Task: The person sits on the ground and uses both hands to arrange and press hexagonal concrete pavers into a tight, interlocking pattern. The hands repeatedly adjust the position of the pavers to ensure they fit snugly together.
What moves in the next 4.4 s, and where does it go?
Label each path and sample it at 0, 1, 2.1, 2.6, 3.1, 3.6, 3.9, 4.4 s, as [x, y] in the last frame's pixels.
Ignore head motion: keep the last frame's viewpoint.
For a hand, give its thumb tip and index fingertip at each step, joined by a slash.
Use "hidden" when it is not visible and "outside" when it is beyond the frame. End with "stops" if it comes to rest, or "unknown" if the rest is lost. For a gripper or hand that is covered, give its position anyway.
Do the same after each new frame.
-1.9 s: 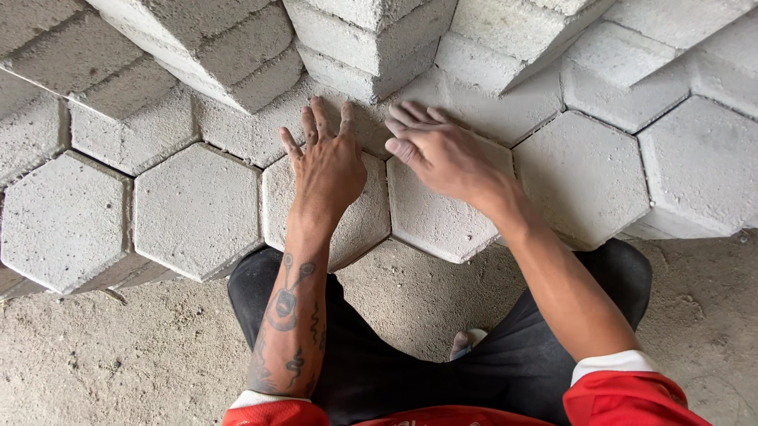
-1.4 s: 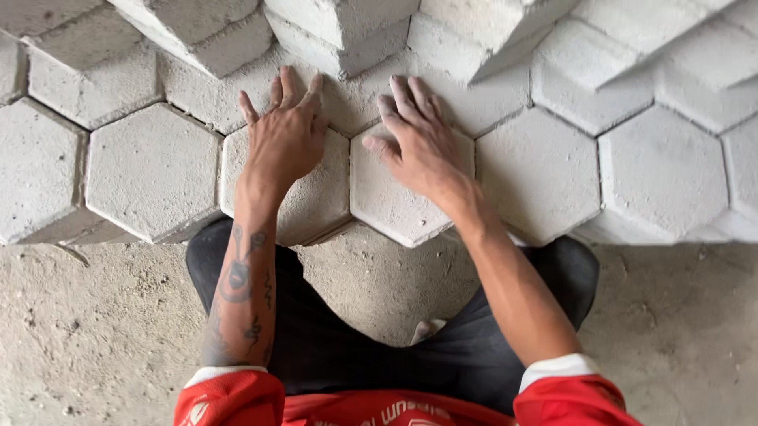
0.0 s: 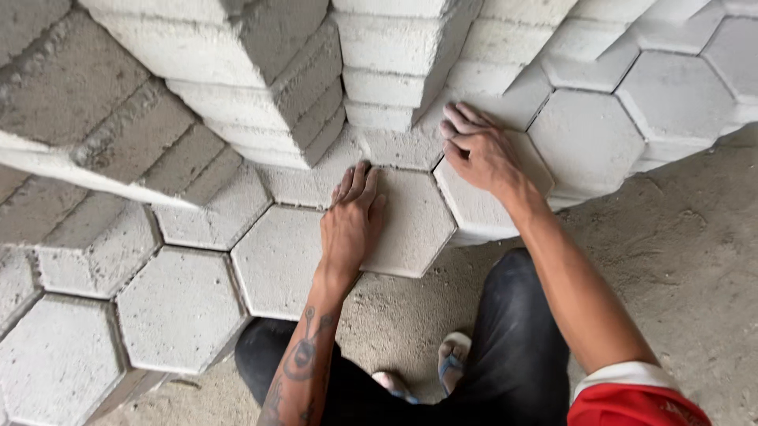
left hand: [383, 199]/[377, 171] [358, 171]/[356, 153] [347, 184]/[351, 158] [352, 185]/[352, 157] stops
right hand: [450, 144]/[442, 132] [417, 149]/[437, 121] [395, 153]/[419, 124] [391, 167]/[415, 129] [392, 170]/[407, 144] [409, 133]/[433, 108] [408, 140]/[429, 110] [395, 161]/[416, 130]

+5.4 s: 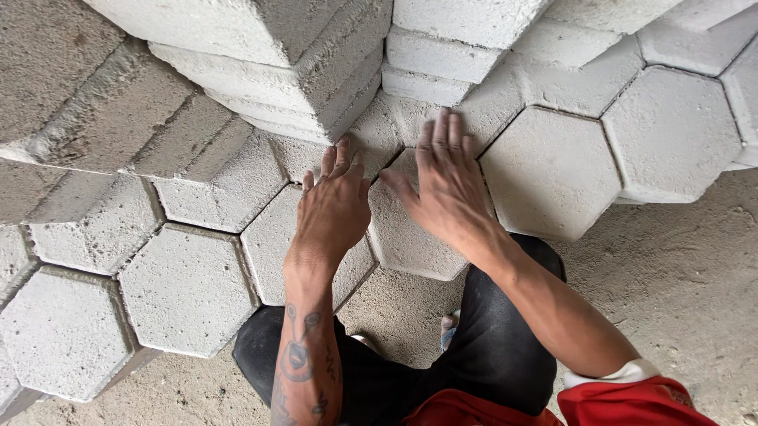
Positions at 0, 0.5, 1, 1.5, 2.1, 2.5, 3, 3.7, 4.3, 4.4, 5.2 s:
left hand: [364, 181]/[363, 157] [335, 186]/[317, 171] [329, 184]/[315, 166] [331, 185]/[320, 166] [324, 184]/[317, 163] [316, 189]/[311, 167] [315, 189]/[311, 165] [305, 194]/[307, 170] [293, 218]/[292, 183] [276, 230]/[277, 197] [201, 270]/[188, 226]
right hand: [383, 172]/[426, 122] [357, 178]/[388, 117] [363, 166]/[369, 117] [353, 170]/[349, 132] [335, 197]/[344, 156] [354, 198]/[372, 151] [337, 222]/[343, 179] [334, 233]/[343, 181] [335, 233]/[343, 187] [336, 228]/[345, 185] [234, 226]/[281, 182]

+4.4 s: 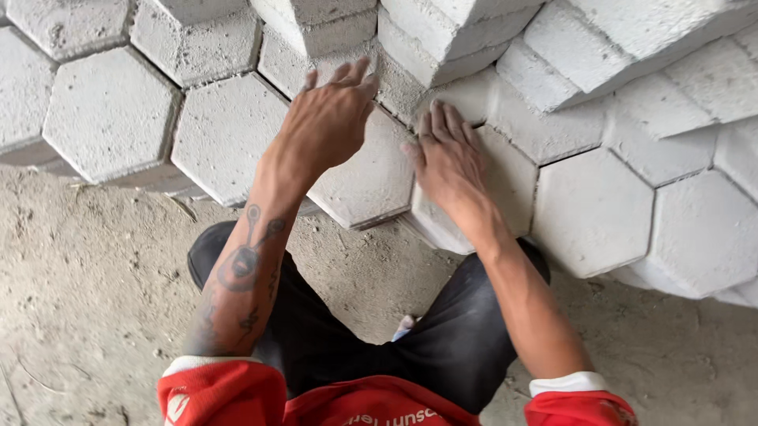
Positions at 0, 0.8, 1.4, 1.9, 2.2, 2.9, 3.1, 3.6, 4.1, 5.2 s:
left hand: [367, 105]/[380, 83] [279, 109]/[289, 69] [292, 123]/[277, 61] [283, 124]/[274, 74] [284, 125]/[275, 71] [218, 115]/[210, 61] [229, 116]/[217, 55] [199, 104]/[202, 59] [216, 113]/[210, 59] [240, 107]/[245, 58]
right hand: [405, 143]/[427, 117] [335, 82]/[385, 78] [288, 67]/[333, 40] [323, 54]/[358, 40] [316, 42]/[338, 30] [269, 75]/[311, 55] [238, 107]/[274, 65] [261, 94]/[297, 63] [277, 114]/[303, 61] [268, 78]/[319, 48]

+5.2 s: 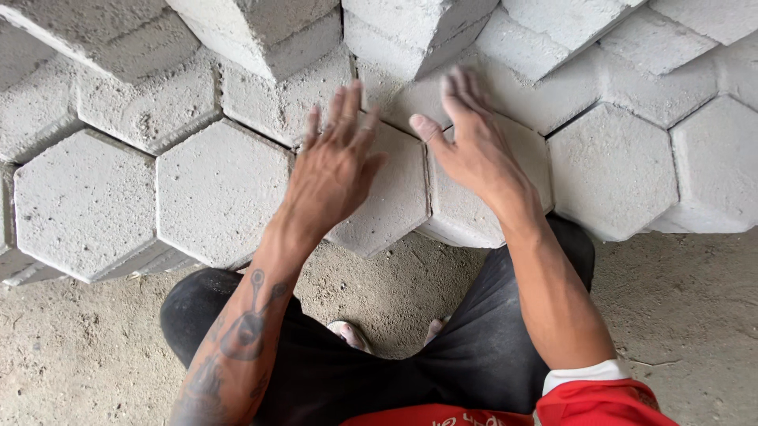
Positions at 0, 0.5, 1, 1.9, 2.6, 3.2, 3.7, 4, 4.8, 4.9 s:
left hand: [378, 155]/[377, 103] [419, 147]/[411, 107] [416, 152]/[411, 112] [379, 152]/[357, 111] [325, 126]/[321, 91] [312, 143]/[314, 97] [316, 143]/[314, 97] [307, 145]/[312, 102] [294, 151]/[310, 108] [298, 148]/[310, 109]
right hand: [419, 117]/[451, 71] [452, 86]/[460, 63] [434, 101]/[460, 52] [379, 144]/[383, 108] [343, 122]/[345, 84] [369, 112]/[375, 81] [347, 111]/[337, 71] [340, 126]/[335, 88] [338, 150]/[330, 119] [351, 143]/[349, 92]

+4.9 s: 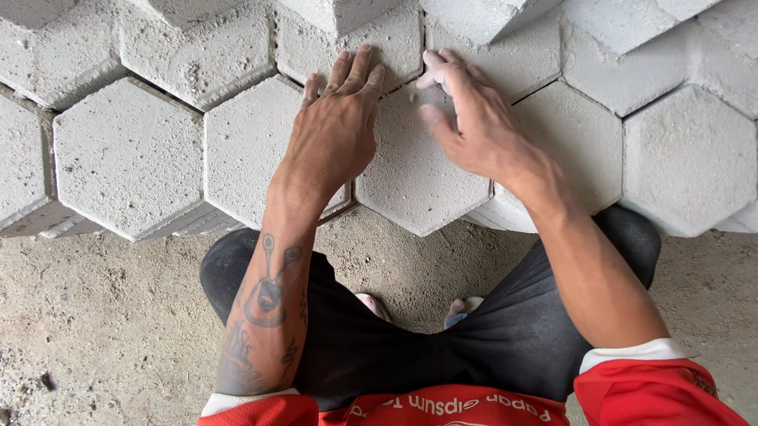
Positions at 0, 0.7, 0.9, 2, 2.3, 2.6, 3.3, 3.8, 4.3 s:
left hand: [364, 112]/[380, 67] [363, 112]/[381, 66] [394, 106]/[399, 70] [399, 131]/[386, 71] [350, 119]/[340, 55] [331, 150]/[325, 89] [288, 119]/[283, 64] [326, 101]/[321, 64] [305, 110]/[300, 70]
right hand: [425, 110]/[429, 51] [457, 107]/[430, 80] [431, 108]/[436, 51] [423, 99]/[434, 70] [410, 83]/[431, 62] [400, 78]/[425, 67] [364, 64]/[429, 40] [378, 39]/outside [349, 55]/[383, 7]

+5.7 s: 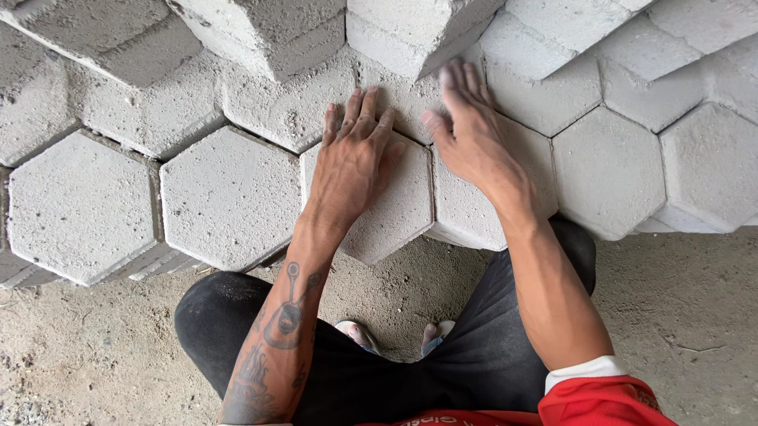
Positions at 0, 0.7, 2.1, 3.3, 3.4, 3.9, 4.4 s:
left hand: [403, 148]/[392, 108] [385, 146]/[368, 102] [360, 142]/[364, 105] [361, 141]/[363, 105] [360, 140]/[364, 105] [367, 140]/[364, 105] [383, 143]/[387, 108]
right hand: [429, 112]/[449, 63] [409, 138]/[432, 84] [394, 131]/[429, 77] [404, 182]/[394, 136] [405, 185]/[406, 118] [400, 152]/[433, 89] [423, 154]/[405, 140]

